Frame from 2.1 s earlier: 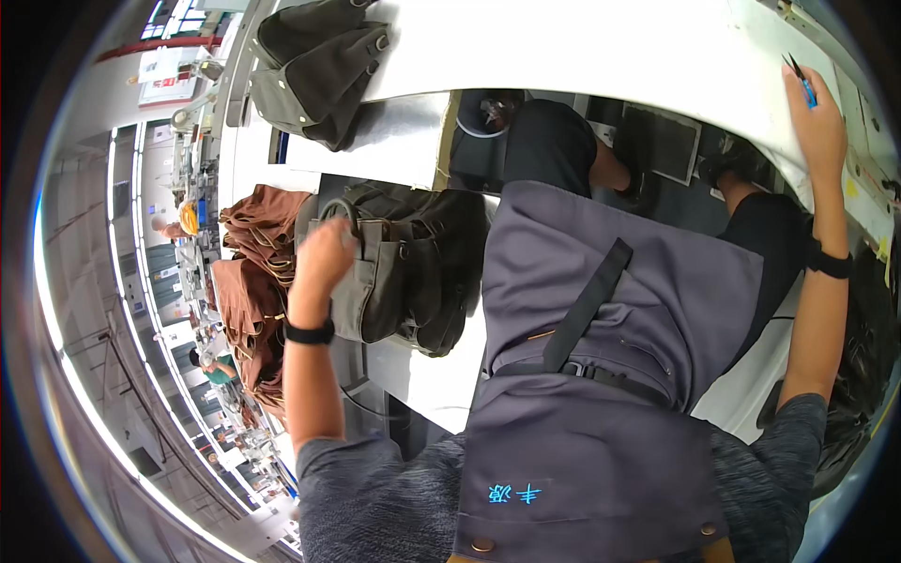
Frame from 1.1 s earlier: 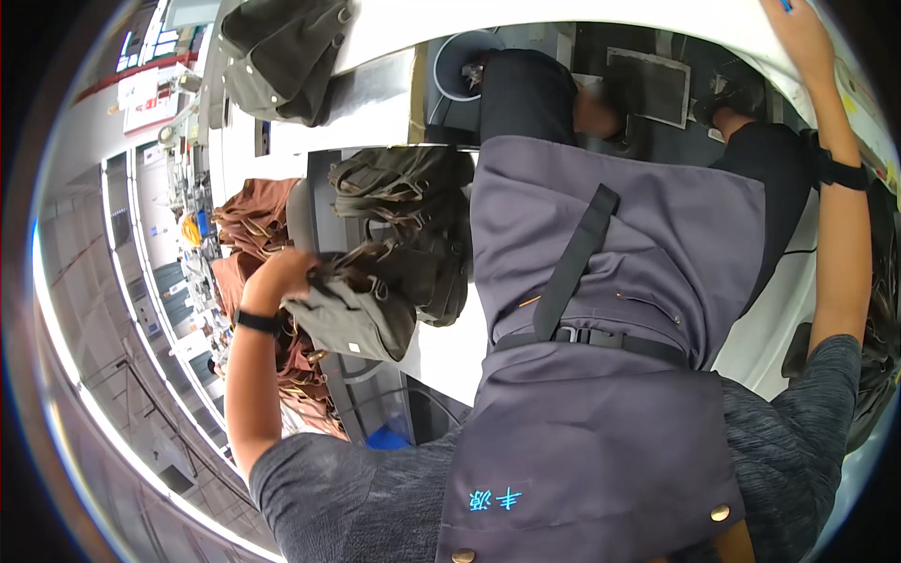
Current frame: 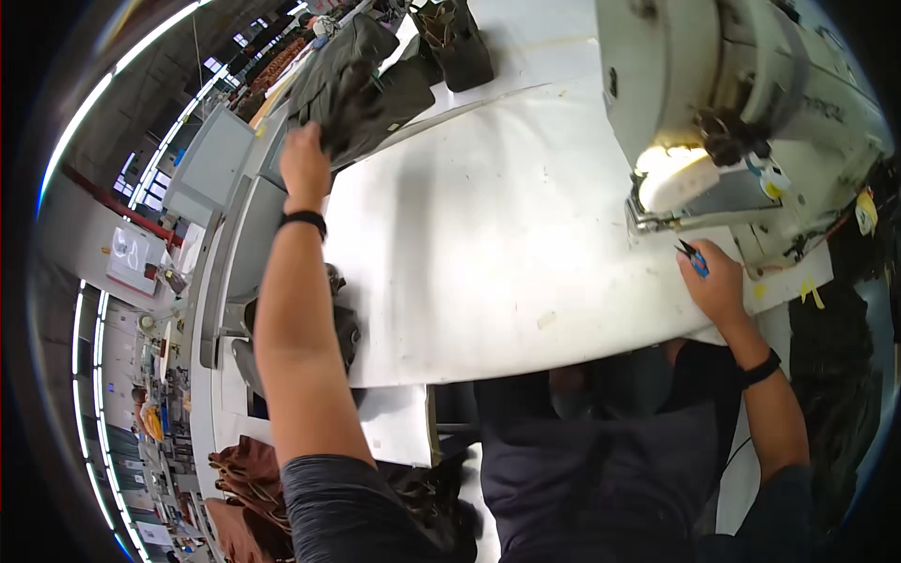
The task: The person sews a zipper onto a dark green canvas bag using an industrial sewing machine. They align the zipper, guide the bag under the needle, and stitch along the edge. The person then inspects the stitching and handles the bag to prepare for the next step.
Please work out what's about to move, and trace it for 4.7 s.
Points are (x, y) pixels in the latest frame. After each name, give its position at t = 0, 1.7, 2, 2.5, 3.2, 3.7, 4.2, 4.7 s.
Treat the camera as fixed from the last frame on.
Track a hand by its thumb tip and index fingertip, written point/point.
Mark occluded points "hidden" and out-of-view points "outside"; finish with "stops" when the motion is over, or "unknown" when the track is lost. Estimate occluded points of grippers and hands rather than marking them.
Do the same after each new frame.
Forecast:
dark green canvas bag: (352, 91) hidden hidden hidden hidden (369, 149) stops
dark green canvas bag: (403, 471) (403, 471) (403, 471) (404, 471) (356, 515) (224, 405) (288, 175) (319, 204)
blue thread snips: (695, 259) (713, 237) (705, 234) (699, 238) (696, 235) (692, 249) stops
left hand: (323, 146)/(318, 130) (373, 369)/(365, 331) (394, 500)/(368, 511) (367, 474)/(370, 480) (305, 539)/(306, 535) (151, 462)/(145, 431) (245, 228)/(250, 208) (288, 238)/(301, 247)
right hand: (682, 258)/(692, 249) (694, 239)/(700, 226) (687, 238)/(693, 225) (682, 240)/(689, 227) (679, 238)/(686, 224) (681, 251)/(687, 241) stops

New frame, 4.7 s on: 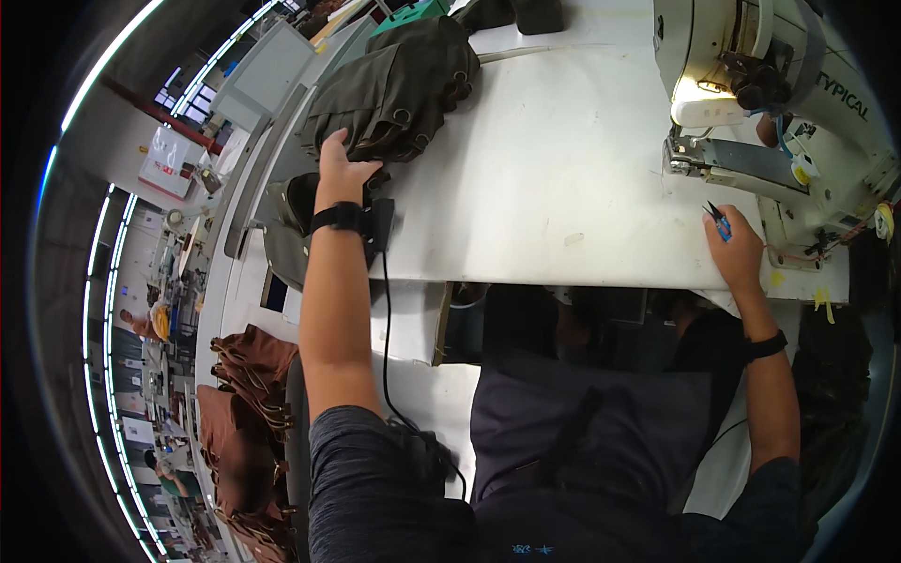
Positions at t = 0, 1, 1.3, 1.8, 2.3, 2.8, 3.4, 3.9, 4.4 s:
dark green canvas bag: (377, 106) hidden hidden (362, 142) (362, 142) hidden hidden hidden hidden
dark green canvas bag: hidden (395, 468) (391, 473) (175, 371) (352, 122) (396, 112) stops
dark green canvas bag: hidden hidden hidden (392, 472) (392, 472) (392, 472) (388, 470) (390, 473) (325, 484)
blue thread snips: (721, 224) (736, 203) (734, 203) (727, 218) (721, 223) (733, 220) (744, 203) (740, 202) (735, 201)
left hand: (341, 130)/(351, 143) (377, 490)/(376, 510) (362, 477)/(370, 492) (151, 433)/(125, 416) (280, 152)/(279, 171) (232, 273)/(230, 272) (414, 474)/(390, 461) (408, 482)/(389, 498) (272, 472)/(278, 485)
right hand: (708, 216)/(718, 212) (719, 202)/(728, 195) (718, 203)/(727, 195) (713, 214)/(721, 205) (710, 218)/(720, 213) (719, 214)/(728, 206) (726, 202)/(736, 193) unknown

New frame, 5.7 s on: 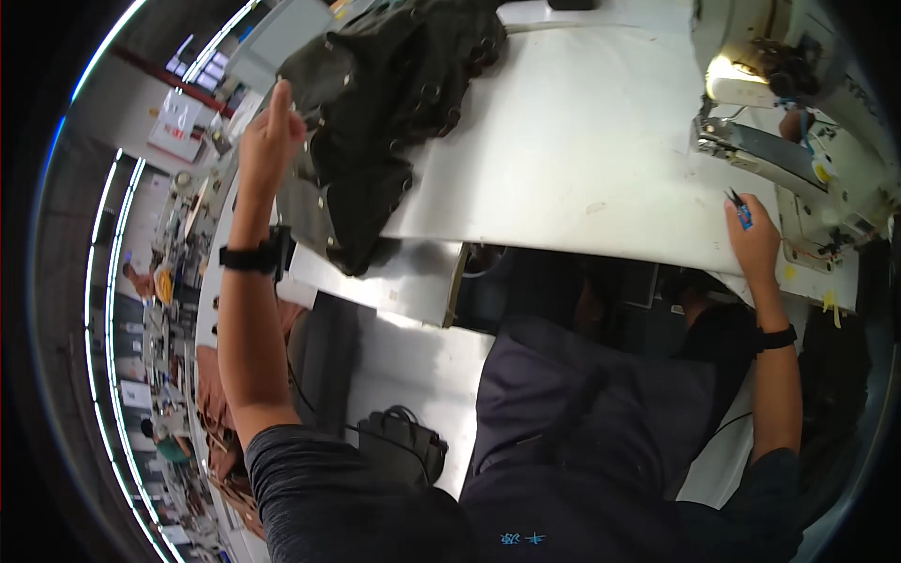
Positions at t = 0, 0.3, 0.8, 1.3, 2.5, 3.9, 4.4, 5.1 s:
dark green canvas bag: (345, 99) (346, 91) (348, 80) stops
dark green canvas bag: (404, 443) (404, 443) (404, 452) (388, 472) (610, 142) (560, 153) (583, 153) (601, 154)
blue thread snips: (742, 211) (756, 196) (732, 193) (726, 195) (730, 216) (750, 206) stops
left hand: (283, 87)/(297, 131) (323, 365)/(313, 374) (409, 412)/(392, 413) (348, 452)/(349, 450) (473, 174)/(480, 181) (548, 235)/(581, 266) (584, 190)/(601, 184) (580, 175)/(613, 165)
right hand: (732, 202)/(741, 199) (738, 192)/(748, 186) (725, 193)/(733, 188) (723, 197)/(733, 196) (725, 208)/(734, 203) (636, 213)/(620, 217) (646, 235)/(644, 201) (636, 255)/(631, 235)

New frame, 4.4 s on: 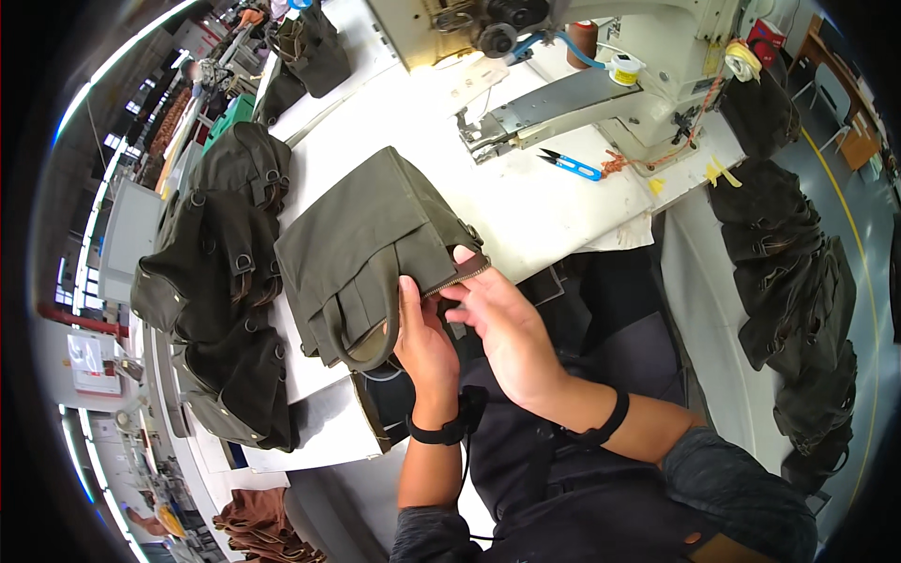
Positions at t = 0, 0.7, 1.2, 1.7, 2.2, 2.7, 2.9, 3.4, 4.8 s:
dark green canvas bag: (373, 253) (384, 244) (346, 171) (372, 146) (368, 154) (370, 149) (372, 157) (390, 169) (382, 150)
left hand: (399, 281)/(414, 260) (383, 275)/(414, 235) (342, 136)/(365, 117) (380, 108)/(397, 83) (381, 110)/(397, 86) (383, 109)/(398, 87) (384, 117)/(405, 93) (391, 141)/(416, 118) (434, 130)/(463, 109)
right hand: (474, 287)/(458, 250) (489, 296)/(476, 277) (544, 138)/(528, 117) (478, 106)/(482, 107) (456, 107)/(452, 100) (470, 101)/(476, 95) (474, 98)/(492, 103) (478, 123)/(494, 120) (496, 115)/(490, 107)

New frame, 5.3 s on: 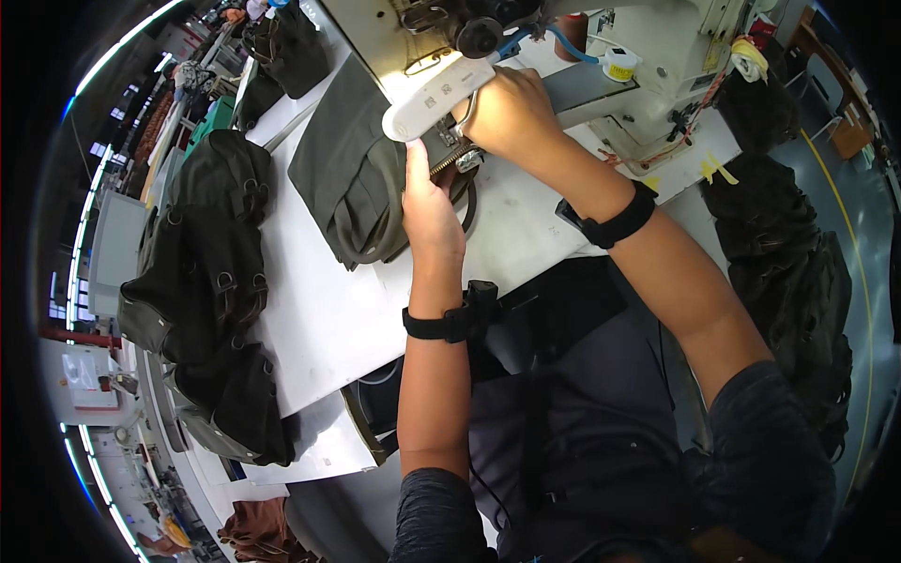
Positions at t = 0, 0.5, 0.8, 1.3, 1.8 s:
dark green canvas bag: (359, 162) (369, 179) (368, 173) (369, 174) (359, 171)
left hand: (409, 139)/(436, 125) (426, 158)/(440, 147) (432, 163)/(434, 148) (429, 167)/(450, 164) (453, 179)/(442, 194)

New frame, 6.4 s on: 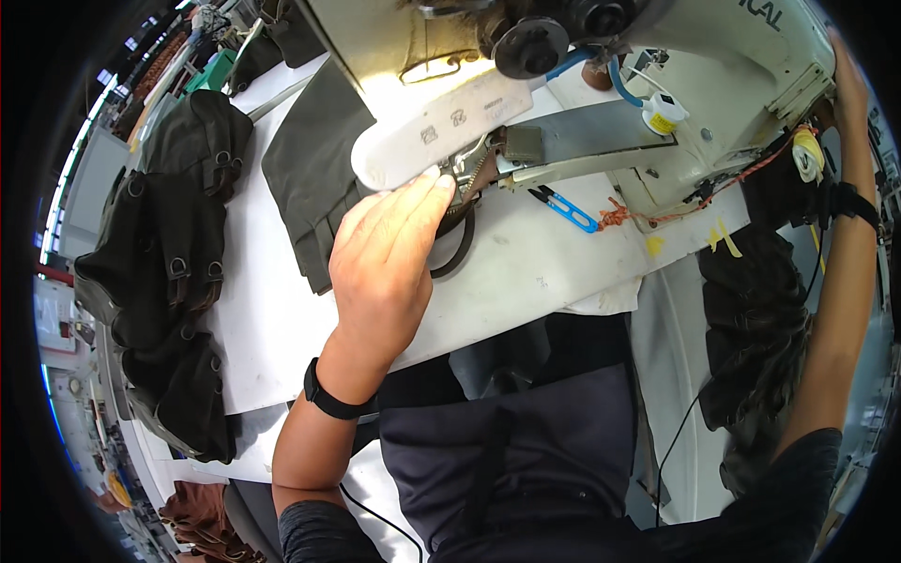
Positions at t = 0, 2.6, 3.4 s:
dark green canvas bag: (331, 176) (366, 198) (333, 187)

